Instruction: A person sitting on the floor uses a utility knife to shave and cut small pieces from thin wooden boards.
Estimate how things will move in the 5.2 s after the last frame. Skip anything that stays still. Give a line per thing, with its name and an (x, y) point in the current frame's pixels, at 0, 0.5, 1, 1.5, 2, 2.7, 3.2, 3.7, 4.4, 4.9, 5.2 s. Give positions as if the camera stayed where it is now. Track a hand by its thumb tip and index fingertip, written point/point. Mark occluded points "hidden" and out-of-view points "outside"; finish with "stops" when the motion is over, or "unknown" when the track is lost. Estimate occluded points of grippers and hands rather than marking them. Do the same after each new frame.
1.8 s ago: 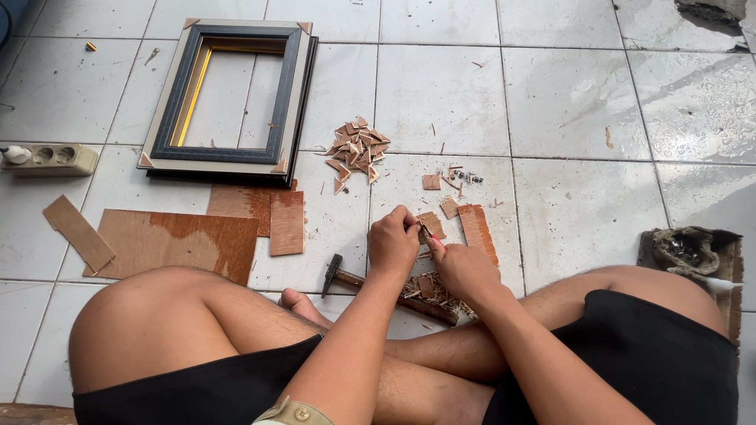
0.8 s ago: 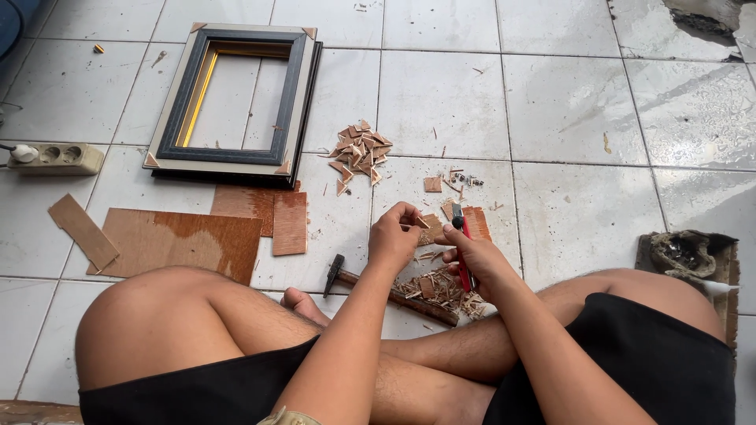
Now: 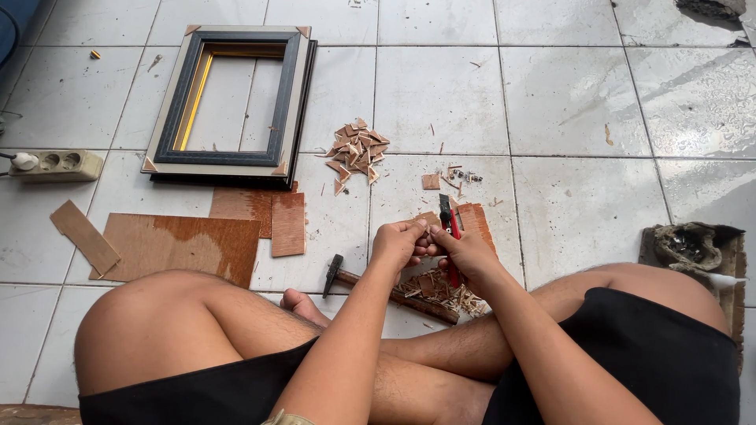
red utility knife: (451, 234) (432, 246) (440, 249) (440, 250) (439, 250) (439, 250) (436, 248) (433, 246) (432, 240) (461, 226) (465, 226)
left hand: (420, 226)/(425, 237) (407, 233)/(414, 241) (406, 233)/(414, 240) (406, 232)/(415, 239) (405, 232)/(414, 239) (406, 232)/(414, 239) (406, 231)/(414, 238) (406, 231)/(415, 239) (406, 232)/(413, 240) (427, 222)/(433, 234) (426, 230)/(429, 232)
right hand: (435, 228)/(435, 243) (434, 245)/(443, 278) (434, 246)/(445, 275) (433, 248)/(446, 276) (434, 249)/(447, 273) (434, 248)/(448, 271) (432, 249)/(449, 271) (428, 243)/(443, 269) (433, 242)/(434, 273) (437, 222)/(443, 231) (434, 239)/(449, 231)

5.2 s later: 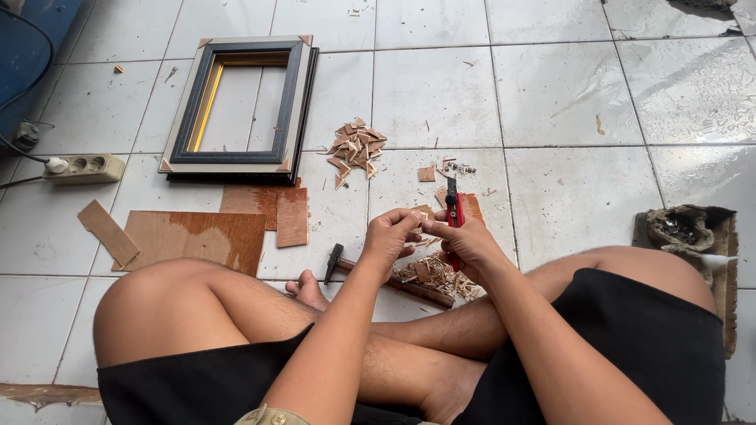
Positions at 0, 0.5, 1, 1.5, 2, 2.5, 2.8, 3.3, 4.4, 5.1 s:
red utility knife: (454, 213) (462, 201) (442, 206) (448, 206) (454, 204) (458, 206) (480, 203) (490, 201) (500, 189) (502, 187)
small wood chip: (428, 217) (427, 218) (423, 220) (423, 217) (425, 220) (398, 203) (410, 212) hidden hidden hidden
small square wood piece: (426, 174) (426, 174) (426, 174) (426, 174) (426, 174) (426, 174) (426, 174) (426, 174) (437, 188) (402, 198)
left hand: (417, 218)/(421, 220) (422, 225)/(421, 227) (420, 227)/(418, 230) (422, 227)/(423, 227) (425, 229)/(426, 231) (394, 209)/(394, 216) (406, 221)/(405, 224) (378, 207)/(376, 198) (419, 194)/(430, 180) (394, 207)/(406, 188)
right hand: (424, 225)/(440, 219) (432, 219)/(442, 206) (428, 223)/(432, 212) (425, 218)/(430, 219) (429, 216)/(437, 211) (434, 209)/(438, 215) (468, 195)/(458, 207) (478, 198)/(469, 208) (488, 186)/(480, 193) (489, 186)/(482, 191)

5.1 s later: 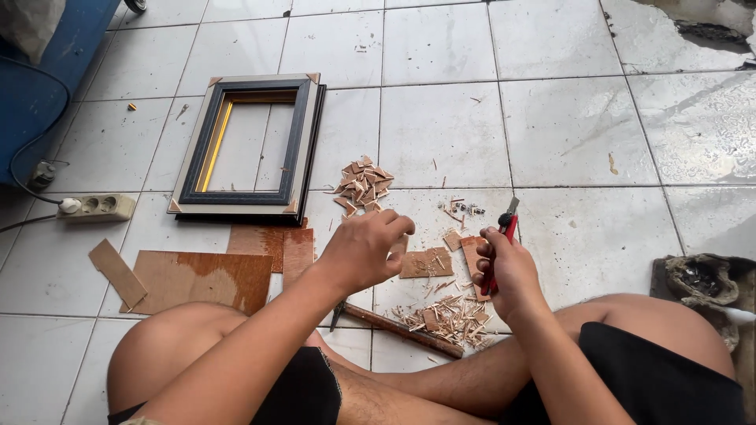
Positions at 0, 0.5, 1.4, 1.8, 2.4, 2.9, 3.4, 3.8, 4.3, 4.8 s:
red utility knife: (506, 230) (612, 280) (557, 268) (429, 280) (473, 268) (475, 269) (438, 262) (426, 268) (429, 273) (436, 295)
small square wood piece: (399, 244) (337, 317) hidden hidden hidden (409, 267) (413, 265) (410, 262) (416, 264) (416, 267)
left hand: (392, 251)/(404, 232) (347, 301)/(356, 276) (375, 296)/(389, 283) (372, 293)/(396, 279) (382, 280)/(399, 262) (411, 273)/(422, 250) (407, 265)/(410, 270) stops
right hand: (491, 229)/(484, 232) (612, 290)/(630, 303) (562, 282)/(576, 272) (433, 258)/(425, 264) (468, 265)/(462, 267) (466, 265)/(460, 268) (433, 267)/(435, 283) (423, 268)/(437, 287) (425, 279)/(441, 301) (435, 303)/(451, 326)

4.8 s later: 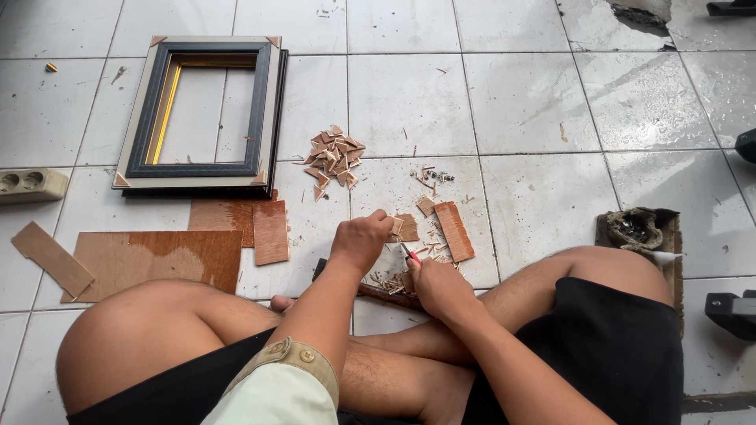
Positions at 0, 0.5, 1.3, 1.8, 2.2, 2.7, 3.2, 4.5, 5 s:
red utility knife: (411, 255) (417, 246) (415, 245) (409, 233) (401, 228) (402, 233) (409, 250) (427, 247) (425, 245)
left hand: (380, 227)/(381, 232) (386, 217)/(388, 210) (377, 229)/(384, 215) (386, 228)/(385, 230) (389, 227)/(384, 231) (390, 227)/(383, 232) (387, 231)/(384, 233) (401, 235)/(401, 226) (404, 229)/(404, 221)
right hand: (411, 261)/(424, 283) (416, 251)/(424, 274) (414, 249)/(420, 274) (407, 236)/(415, 256) (402, 232)/(411, 252) (402, 237)/(413, 260) (410, 256)/(415, 279) (410, 236)/(414, 244) (411, 228)/(414, 238)

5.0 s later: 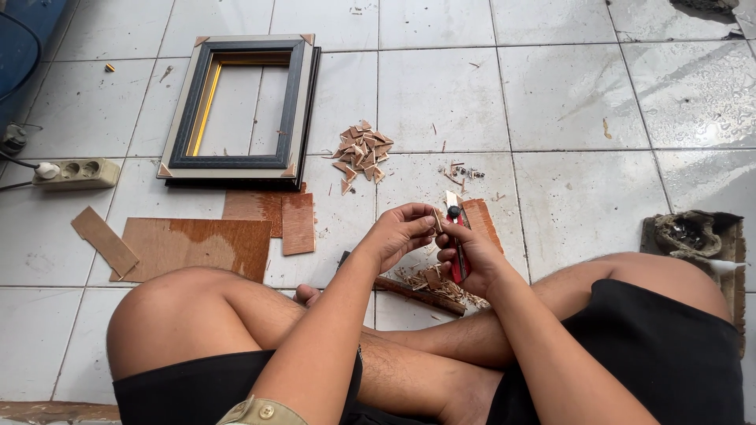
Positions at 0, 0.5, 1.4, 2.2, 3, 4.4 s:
red utility knife: (456, 237) (454, 226) (444, 229) (430, 245) (431, 241) (458, 233)
small square wood piece: (438, 223) (432, 221) (428, 221) (409, 228) (412, 234) (433, 237)
left hand: (435, 220)/(435, 213) (434, 219)/(431, 213) (427, 212)/(420, 225) (398, 221)/(404, 237) (403, 221)/(408, 236) (433, 227)/(431, 240)
right hand: (442, 219)/(445, 231) (439, 218)/(442, 230) (423, 228)/(429, 235) (425, 243)/(437, 262) (423, 240)/(441, 261) (434, 233)/(448, 244)

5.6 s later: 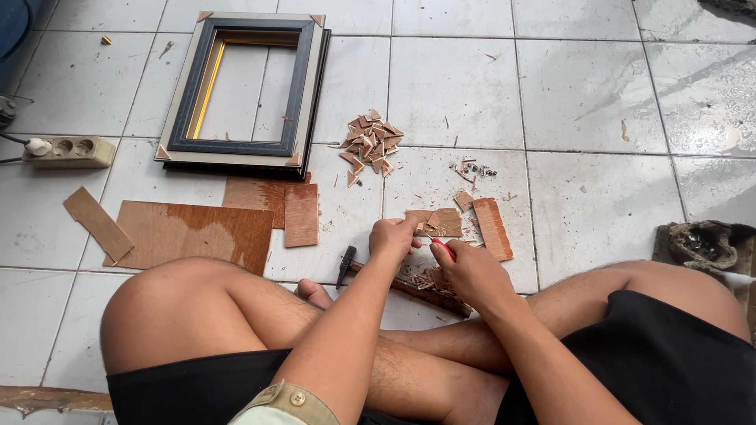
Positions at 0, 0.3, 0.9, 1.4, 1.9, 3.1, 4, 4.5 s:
red utility knife: (442, 246) (441, 245) (439, 245) (436, 239) (439, 238) (503, 203) (582, 181) (477, 185)
left hand: (413, 228)/(418, 236) (417, 228)/(420, 237) (415, 227)/(417, 236) (416, 228)/(418, 236) (422, 230)/(419, 240) (428, 231)/(426, 208) (419, 224)/(432, 216) (427, 231)/(428, 215)
right hand: (437, 248)/(442, 261) (435, 244)/(446, 259) (436, 248)/(446, 264) (429, 241)/(444, 257) (436, 243)/(450, 258) (512, 200)/(486, 216) (557, 174)/(552, 193) (464, 209)/(477, 198)

